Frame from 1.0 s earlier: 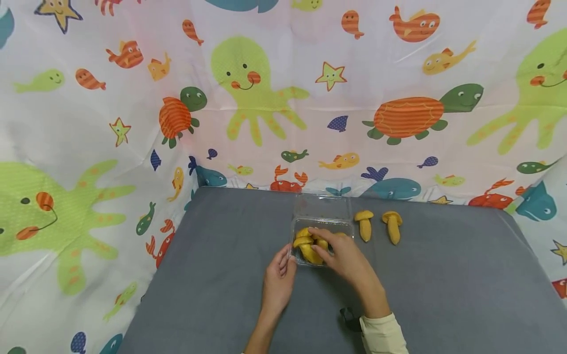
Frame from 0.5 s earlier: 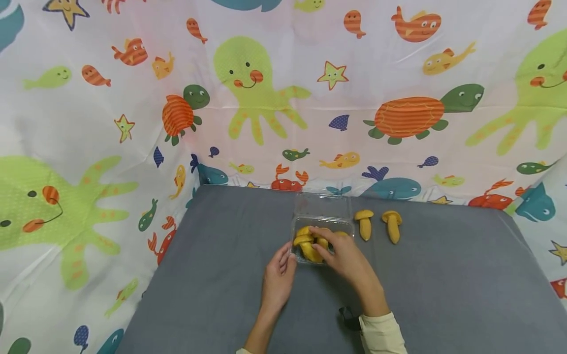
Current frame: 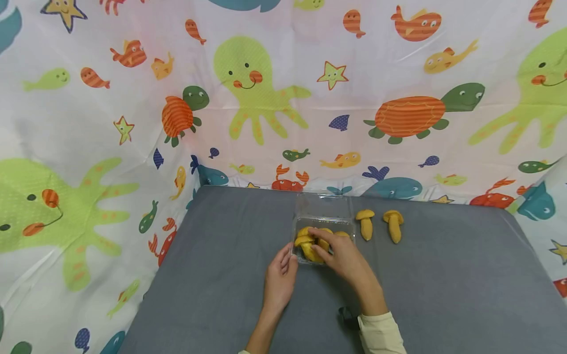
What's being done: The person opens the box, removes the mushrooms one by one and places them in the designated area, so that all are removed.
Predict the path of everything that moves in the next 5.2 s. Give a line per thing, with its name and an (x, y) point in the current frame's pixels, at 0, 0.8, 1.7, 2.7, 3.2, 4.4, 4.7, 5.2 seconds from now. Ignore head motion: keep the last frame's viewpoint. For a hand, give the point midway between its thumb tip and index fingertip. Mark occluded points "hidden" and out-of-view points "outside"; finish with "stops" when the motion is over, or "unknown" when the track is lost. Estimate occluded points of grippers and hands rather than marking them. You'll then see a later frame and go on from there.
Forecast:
yellow mushroom: (308, 249) (308, 249) (307, 249) (323, 239) (331, 234) (357, 227) (366, 226) (382, 228)
right hand: (312, 238) (307, 239) (307, 238) (322, 225) (334, 221) (363, 214) (372, 214) (389, 216)

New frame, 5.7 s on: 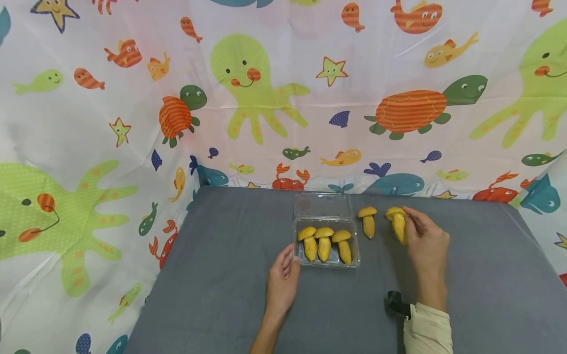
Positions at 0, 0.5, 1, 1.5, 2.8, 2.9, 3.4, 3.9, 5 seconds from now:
yellow mushroom: (398, 223) (411, 224) (423, 224) (425, 222) (419, 226) stops
right hand: (406, 212) (420, 210) (432, 210) (434, 209) (430, 215) (431, 214) (418, 208) (375, 210) (318, 227)

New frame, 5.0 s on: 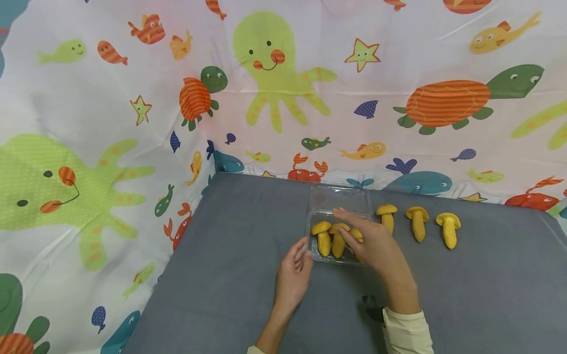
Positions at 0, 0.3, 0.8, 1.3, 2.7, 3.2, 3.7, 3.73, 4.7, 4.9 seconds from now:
yellow mushroom: (323, 239) (323, 239) (323, 240) (323, 240) (322, 230) (333, 224) (344, 219) (344, 218) (382, 220) (388, 221)
right hand: (336, 223) (327, 222) (322, 228) (321, 228) (325, 220) (335, 214) (350, 209) (351, 208) (386, 205) (393, 206)

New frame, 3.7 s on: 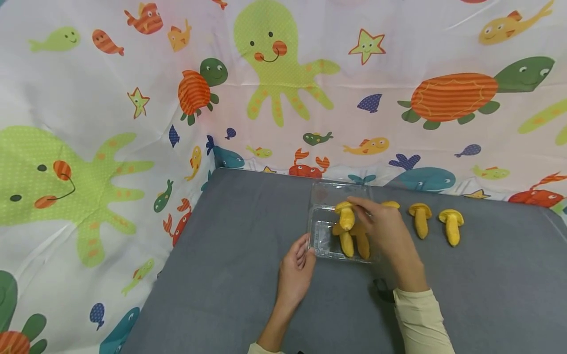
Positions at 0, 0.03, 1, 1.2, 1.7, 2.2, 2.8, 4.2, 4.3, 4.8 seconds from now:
yellow mushroom: (346, 215) (347, 215) (386, 216) (393, 217) (402, 220) (407, 224) (406, 230) (391, 241) stops
right hand: (352, 205) (354, 205) (389, 202) (396, 203) (406, 207) (411, 212) (412, 221) (399, 234) stops

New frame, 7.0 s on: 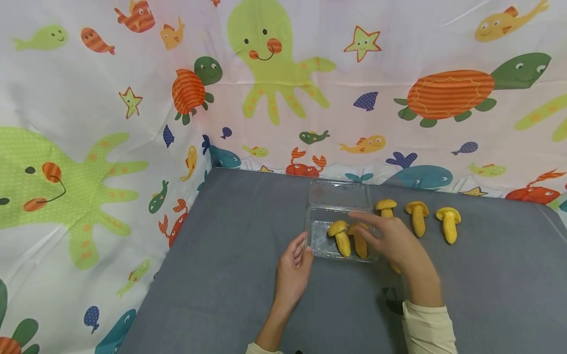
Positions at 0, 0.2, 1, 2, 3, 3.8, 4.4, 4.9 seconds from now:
yellow mushroom: (341, 238) (341, 238) (340, 239) (336, 240) (336, 235) (358, 229) (386, 228) (410, 233)
right hand: (354, 223) (345, 226) (338, 227) (333, 226) (335, 223) (359, 217) (389, 215) (412, 219)

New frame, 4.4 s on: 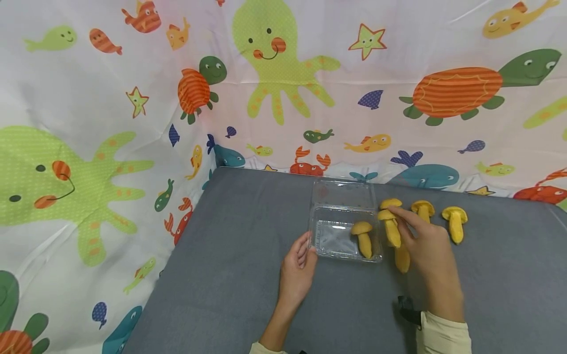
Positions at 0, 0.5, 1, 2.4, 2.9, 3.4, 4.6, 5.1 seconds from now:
yellow mushroom: (391, 227) (416, 233) (428, 239) (436, 250) (433, 252) (432, 255) (426, 248) (426, 248)
right hand: (393, 215) (418, 219) (432, 223) (440, 237) (439, 239) (439, 242) (436, 230) (401, 223)

